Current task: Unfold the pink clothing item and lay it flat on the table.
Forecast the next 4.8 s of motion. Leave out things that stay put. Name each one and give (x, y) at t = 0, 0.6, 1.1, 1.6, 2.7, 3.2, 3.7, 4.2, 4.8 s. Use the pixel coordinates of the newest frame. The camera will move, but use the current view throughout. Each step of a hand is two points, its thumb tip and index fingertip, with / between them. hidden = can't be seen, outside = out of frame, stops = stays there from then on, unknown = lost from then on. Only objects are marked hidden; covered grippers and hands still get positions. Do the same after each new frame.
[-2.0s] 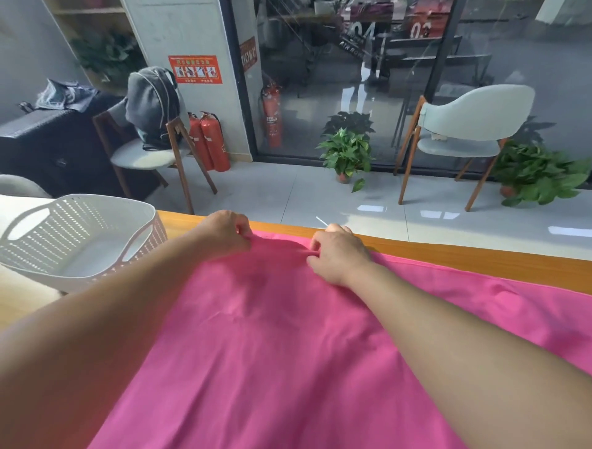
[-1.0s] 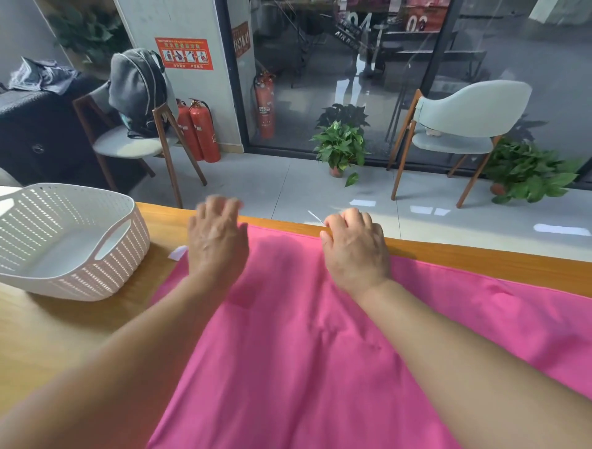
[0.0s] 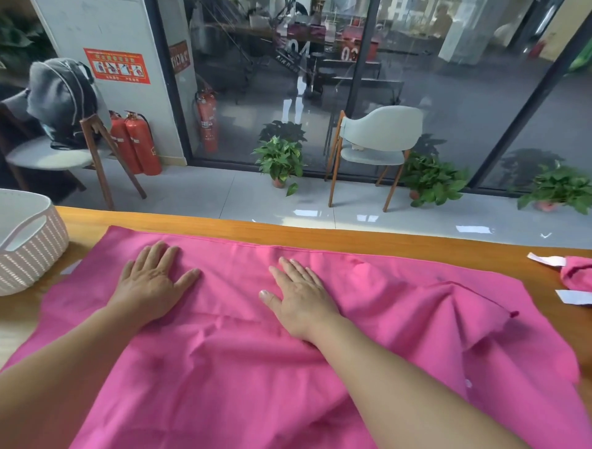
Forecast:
pink buttoned clothing item: (268, 389) (323, 397) (344, 386) (361, 386) (374, 398) (357, 415) (356, 418) (396, 427) (402, 426)
left hand: (196, 269)/(175, 247) (393, 284)/(402, 258) (418, 314)/(408, 304) (422, 258)/(420, 258) (449, 300)/(434, 277) (437, 312)/(431, 282) (448, 321)/(432, 282) (497, 312)/(474, 281) (491, 318)/(478, 281)
right hand: (263, 288)/(271, 263) (450, 306)/(453, 305) (483, 278)/(473, 294) (479, 280)/(475, 276) (500, 280)/(504, 282) (523, 303)/(513, 304) (546, 346)/(534, 339) (519, 279)/(517, 276) (513, 299)/(506, 310)

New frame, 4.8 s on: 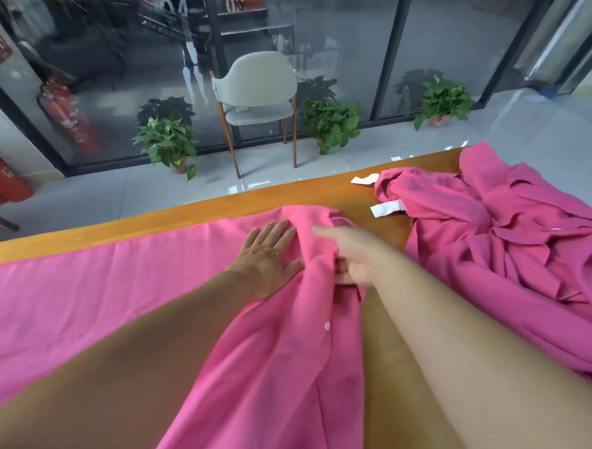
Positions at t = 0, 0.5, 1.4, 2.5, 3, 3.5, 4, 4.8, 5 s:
pink buttoned clothing item: (208, 398) (73, 408) outside outside outside outside outside outside outside
left hand: (301, 257)/(293, 223) (292, 303)/(292, 288) outside outside outside unknown
right hand: (309, 233)/(314, 245) (331, 294)/(329, 303) outside outside outside outside outside outside outside

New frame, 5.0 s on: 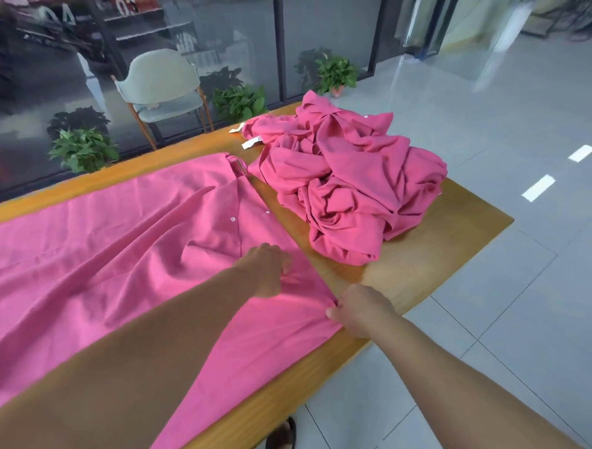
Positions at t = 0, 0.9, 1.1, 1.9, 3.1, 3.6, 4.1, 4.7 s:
pink buttoned clothing item: (106, 292) (120, 261) (114, 263) (188, 267) (140, 257) (170, 243) (174, 241) (160, 237)
left hand: (273, 277)/(289, 270) (293, 254)/(293, 251) (300, 252)/(294, 255) (226, 153)/(227, 168) (164, 173)/(156, 174) (221, 160)/(214, 156) (203, 147)/(206, 147) (224, 180)/(237, 181)
right hand: (327, 308)/(346, 317) (346, 309)/(349, 317) (331, 284)/(326, 271) (289, 271)/(297, 271) (223, 247)/(234, 241) (242, 238)/(256, 232) (256, 216)/(263, 221) (260, 216)/(266, 225)

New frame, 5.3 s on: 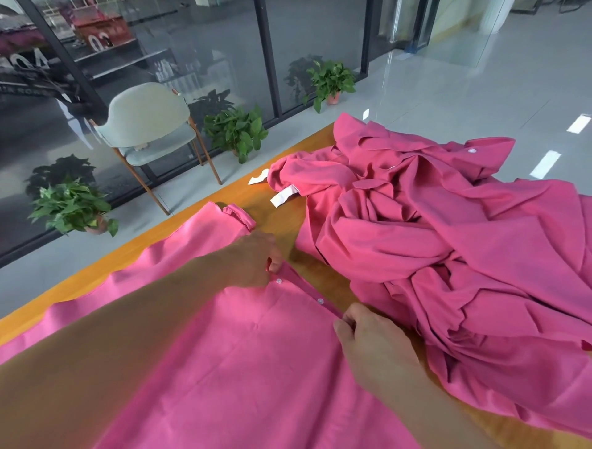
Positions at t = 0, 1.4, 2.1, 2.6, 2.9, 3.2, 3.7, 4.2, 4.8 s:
pink buttoned clothing item: (171, 398) outside outside outside outside outside outside (179, 425) (201, 360)
left hand: (275, 274)/(275, 273) (349, 340)/(344, 319) (413, 379)/(360, 323) (441, 389)/(388, 330) (408, 423)/(369, 365) outside/(350, 419) outside/(312, 411) (207, 244)/(210, 230) (221, 227)/(223, 218)
right hand: (338, 315)/(346, 327) outside/(479, 434) outside outside outside outside/(508, 423) (375, 427)/(362, 432) (258, 249)/(249, 245) (269, 207)/(269, 212)

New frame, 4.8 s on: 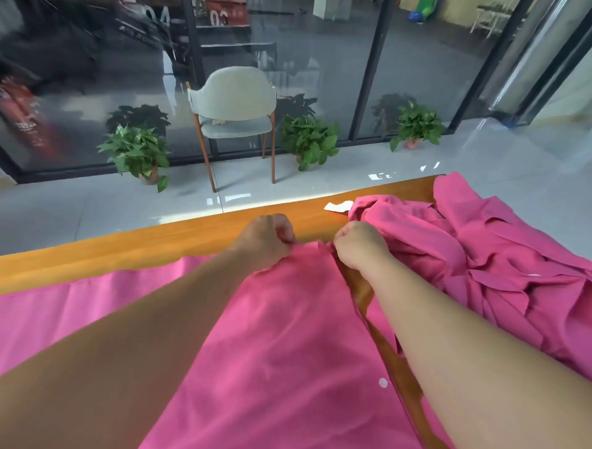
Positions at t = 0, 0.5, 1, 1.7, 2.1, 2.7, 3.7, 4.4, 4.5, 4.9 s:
pink buttoned clothing item: (213, 407) (208, 401) (208, 397) (207, 389) (211, 392) (205, 402) (229, 395) (231, 407) (234, 414) outside
left hand: (285, 246)/(292, 240) (279, 240)/(287, 237) (263, 263)/(277, 265) (311, 231)/(314, 232) (314, 227)/(320, 223) (300, 227)/(313, 227) (305, 217)/(308, 215) (316, 213)/(306, 202) (311, 224)/(313, 221) (341, 287)/(325, 255)
right hand: (342, 244)/(338, 248) (321, 249)/(309, 244) (333, 267)/(307, 253) (317, 231)/(321, 222) (353, 226)/(345, 214) (340, 299)/(343, 310) (355, 309)/(373, 322) (357, 307)/(378, 335) (354, 318)/(390, 344) (379, 349)/(377, 355)

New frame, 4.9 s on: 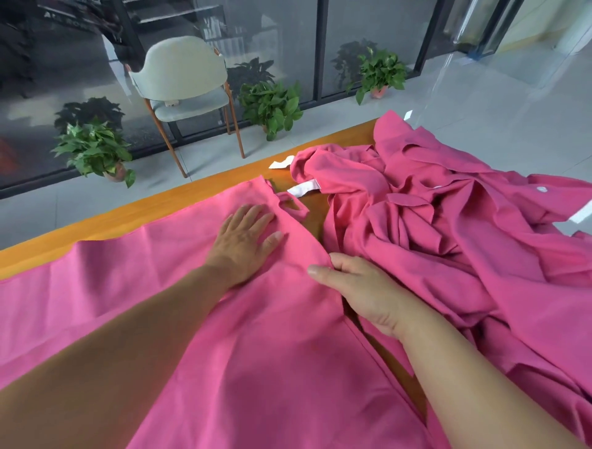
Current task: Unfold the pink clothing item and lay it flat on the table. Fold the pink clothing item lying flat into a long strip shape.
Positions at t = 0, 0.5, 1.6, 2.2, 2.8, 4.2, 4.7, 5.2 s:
pink buttoned clothing item: (180, 403) (179, 416) (106, 422) outside outside outside outside outside
left hand: (281, 235)/(272, 211) (293, 242)/(274, 210) (337, 317)/(324, 279) (387, 351)/(349, 301) (390, 369)/(347, 317) outside outside outside
right hand: (300, 274)/(313, 284) (326, 324)/(339, 333) outside/(399, 415) outside outside outside outside outside

